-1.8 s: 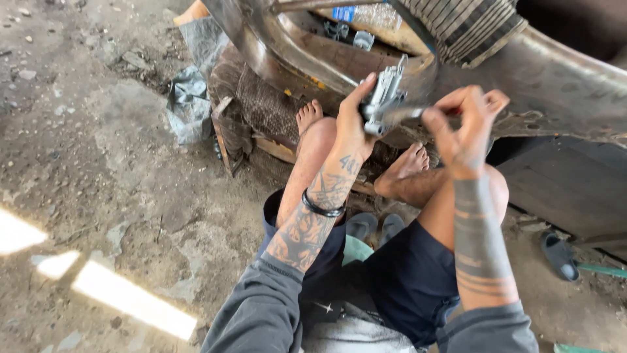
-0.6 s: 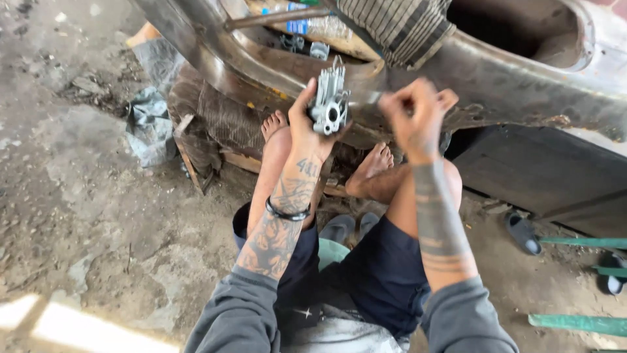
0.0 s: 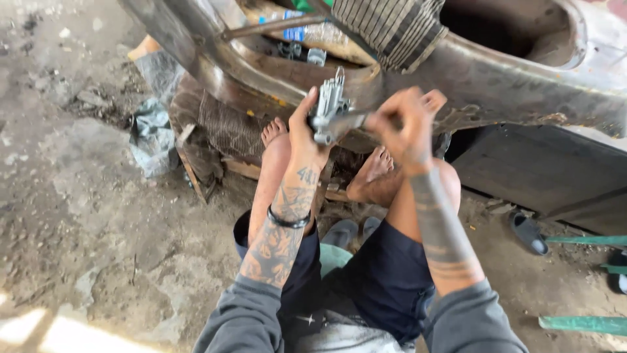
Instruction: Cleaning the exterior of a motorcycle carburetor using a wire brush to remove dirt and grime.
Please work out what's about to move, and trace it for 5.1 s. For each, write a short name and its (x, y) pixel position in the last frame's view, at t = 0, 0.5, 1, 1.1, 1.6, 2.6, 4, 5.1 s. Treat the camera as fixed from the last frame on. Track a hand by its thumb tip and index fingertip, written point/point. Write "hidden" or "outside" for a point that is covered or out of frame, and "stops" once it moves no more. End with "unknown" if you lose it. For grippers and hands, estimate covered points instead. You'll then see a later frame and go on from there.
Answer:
red-handled wire brush: (368, 119) (392, 100) (389, 100) (375, 126) (373, 131) (374, 124) (393, 99) (381, 123)
left hand: (315, 88)/(326, 97) (316, 89)/(317, 81) (316, 91)/(315, 83) (317, 90)/(316, 82) (314, 91)/(317, 84) (316, 93)/(317, 91) (317, 94)/(316, 91) (316, 89)/(300, 83)
right hand: (364, 122)/(381, 119) (385, 104)/(401, 107) (383, 105)/(400, 106) (378, 114)/(393, 114) (372, 125)/(388, 120) (372, 123)/(390, 116) (382, 105)/(399, 109) (381, 122)/(401, 118)

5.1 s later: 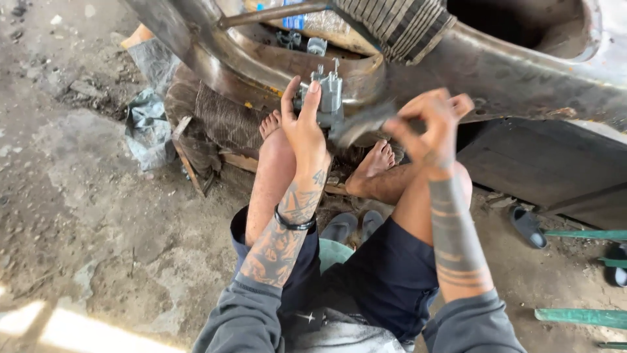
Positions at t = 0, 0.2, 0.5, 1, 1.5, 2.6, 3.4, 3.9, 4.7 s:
red-handled wire brush: (382, 120) (396, 106) (385, 121) (392, 114) (388, 108) (383, 121) (390, 109) (392, 98) (396, 98)
left hand: (315, 84)/(297, 78) (316, 83)/(295, 76) (314, 87)/(302, 80) (315, 88)/(307, 79) stops
right hand: (382, 119)/(403, 115) (391, 111)/(412, 111) (380, 119)/(398, 115) (387, 114)/(402, 113) (387, 110)/(400, 112) (382, 113)/(398, 112) (389, 111)/(400, 113) (390, 103)/(402, 105) (391, 102)/(405, 106)

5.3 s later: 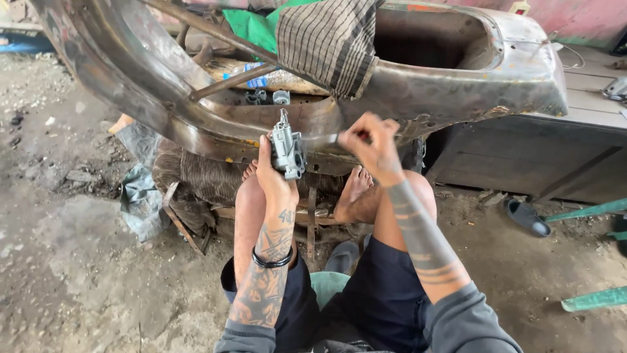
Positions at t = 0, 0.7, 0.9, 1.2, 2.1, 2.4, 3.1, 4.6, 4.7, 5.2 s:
silver metal carburetor: (287, 149) (293, 151) (295, 149) (297, 150) (298, 152) (299, 152) (304, 154) (301, 158) (301, 155) (296, 156)
red-handled wire brush: (338, 138) (335, 135) (326, 160) (336, 136) (327, 163) (326, 167) (335, 153) (339, 142) (324, 168) (323, 167)
left hand: (265, 141)/(275, 134) (271, 137)/(284, 138) (273, 138)/(283, 139) (278, 133)/(288, 133) (274, 130)/(293, 139) (278, 133)/(294, 142) (283, 134)/(298, 138) (281, 143)/(278, 139) (281, 144)/(284, 140) (283, 144)/(271, 144)
right hand: (336, 142)/(347, 141) (335, 139)/(349, 135) (330, 148)/(342, 145) (336, 140)/(350, 137) (327, 157)/(342, 152) (331, 150)/(345, 150) (331, 155)/(347, 150) (334, 143)/(349, 146) (329, 152)/(344, 153) (327, 152)/(342, 152)

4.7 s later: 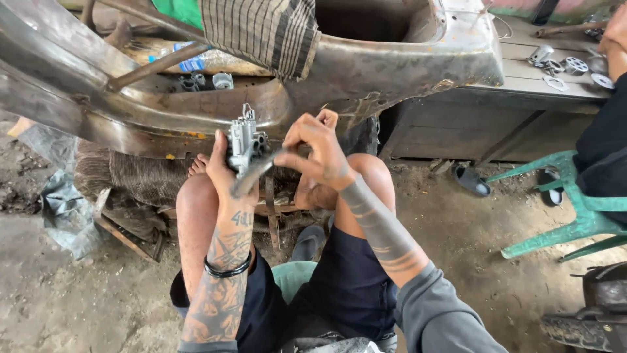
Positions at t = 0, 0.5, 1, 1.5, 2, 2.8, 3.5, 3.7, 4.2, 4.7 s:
silver metal carburetor: (246, 145) (241, 146) (239, 148) (234, 146) (232, 148) (232, 146) (243, 149) (240, 150) (245, 147) (243, 153)
red-handled wire brush: (270, 160) (270, 158) (380, 97) (546, 119) (464, 135) (286, 129) (278, 143) (271, 161) (285, 134) (297, 117)
left hand: (219, 135)/(224, 129) (223, 134)/(211, 134) (213, 133)/(207, 134) (207, 137)/(224, 130) (204, 129)/(223, 137) (207, 133)/(225, 136) (216, 136)/(230, 132) stops
right hand: (274, 141)/(292, 140) (272, 142)/(289, 140) (387, 95)/(390, 106) (552, 120)/(558, 134) (472, 131)/(470, 139) (282, 133)/(301, 130) (282, 132)/(297, 135) (275, 146)/(289, 144) (281, 138)/(300, 139) (292, 120)/(309, 120)

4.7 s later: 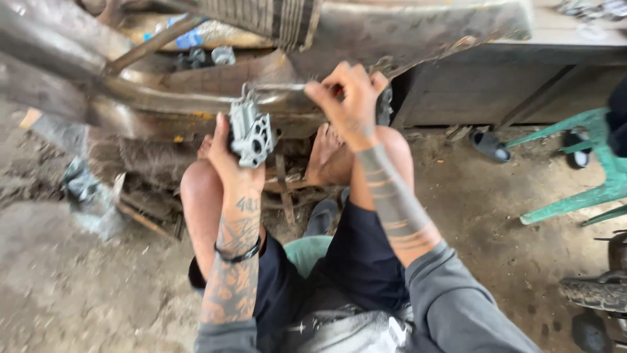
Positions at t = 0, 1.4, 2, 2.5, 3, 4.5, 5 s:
red-handled wire brush: (304, 88) (302, 98) (303, 90) (300, 102) (286, 138) (303, 99) (291, 130)
right hand: (299, 92)/(317, 91) (300, 102)/(317, 100) (296, 96)/(313, 98) (299, 106)/(318, 104) (294, 117)/(309, 117) (300, 105)/(318, 102) (292, 114)/(308, 113)

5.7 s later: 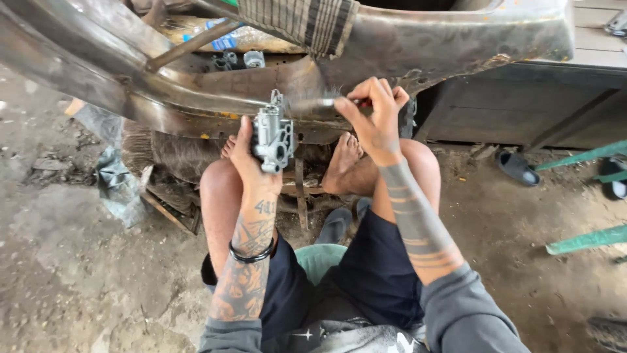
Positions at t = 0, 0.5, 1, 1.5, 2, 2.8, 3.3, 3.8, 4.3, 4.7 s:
silver metal carburetor: (272, 136) (277, 138) (277, 135) (274, 142) (278, 137) (255, 150) (267, 158) (261, 139) (247, 153) (280, 164)
red-handled wire brush: (333, 102) (332, 104) (315, 144) (321, 139) (349, 96) (364, 158) (351, 215) (326, 180) (311, 209) (314, 139)
left hand: (248, 121)/(261, 119) (252, 120)/(266, 118) (249, 120)/(264, 120) (247, 116)/(263, 117) (250, 118)/(268, 119) (233, 136)/(245, 133) (243, 149)/(253, 131) (238, 134)/(248, 114) (225, 151)/(231, 129) (256, 157)/(264, 134)
right hand: (327, 109)/(344, 108) (332, 110)/(348, 109) (323, 124)/(336, 126) (321, 141)/(336, 134) (350, 99)/(361, 102) (372, 183)/(366, 162) (361, 232)/(352, 216) (335, 212)/(333, 182) (329, 225)/(319, 200) (325, 181)/(317, 152)

